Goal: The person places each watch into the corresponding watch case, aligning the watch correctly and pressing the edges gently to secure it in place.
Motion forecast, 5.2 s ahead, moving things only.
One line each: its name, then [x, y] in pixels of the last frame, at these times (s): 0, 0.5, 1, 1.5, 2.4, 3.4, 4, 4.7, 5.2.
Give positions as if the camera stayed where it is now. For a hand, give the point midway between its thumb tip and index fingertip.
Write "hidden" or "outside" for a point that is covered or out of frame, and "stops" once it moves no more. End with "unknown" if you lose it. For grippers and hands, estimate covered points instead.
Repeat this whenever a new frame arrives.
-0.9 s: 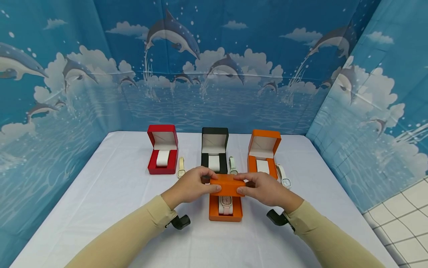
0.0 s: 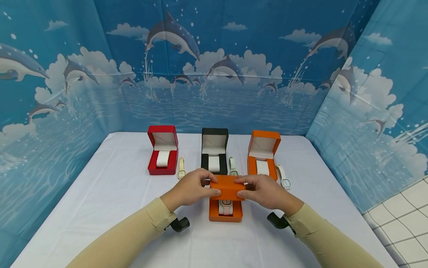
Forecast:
orange watch box: [226, 198] [226, 198] [227, 198] [227, 199] [226, 200] [217, 203] stops
left hand: [225, 187] [225, 189] [225, 192] [225, 205] [225, 208] [218, 203] [182, 173] [165, 157] [166, 158]
right hand: [242, 188] [242, 189] [242, 192] [243, 202] [243, 202] [242, 200] [225, 179] [192, 156] [186, 163]

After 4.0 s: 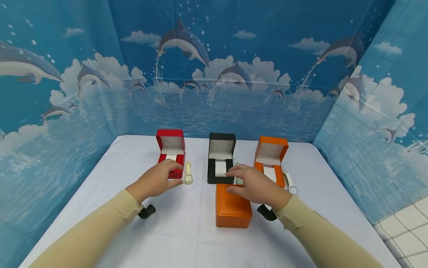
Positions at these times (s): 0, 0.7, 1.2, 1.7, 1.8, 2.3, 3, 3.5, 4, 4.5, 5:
left hand: [189, 177] [172, 160] [173, 161] [175, 161] stops
right hand: [233, 184] [199, 160] [194, 167] [196, 176] [196, 177] [196, 177] [194, 178] stops

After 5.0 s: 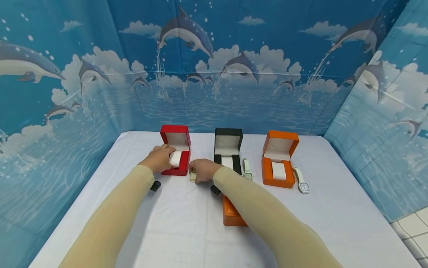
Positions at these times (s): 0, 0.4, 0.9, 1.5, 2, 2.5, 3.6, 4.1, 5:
white watch pillow: [175, 159] [175, 159] [175, 158] [175, 157] [174, 154] [174, 154] [196, 156] [199, 155] [203, 161]
pale yellow watch: [193, 176] [193, 176] [193, 176] [193, 174] [194, 170] [197, 160] [209, 158] [213, 161] [215, 162]
left hand: [182, 159] [181, 160] [181, 160] [182, 159] [180, 156] [180, 155] [201, 155] [205, 155] [210, 161]
right hand: [199, 179] [199, 178] [200, 179] [199, 177] [200, 171] [202, 162] [214, 160] [218, 163] [221, 163]

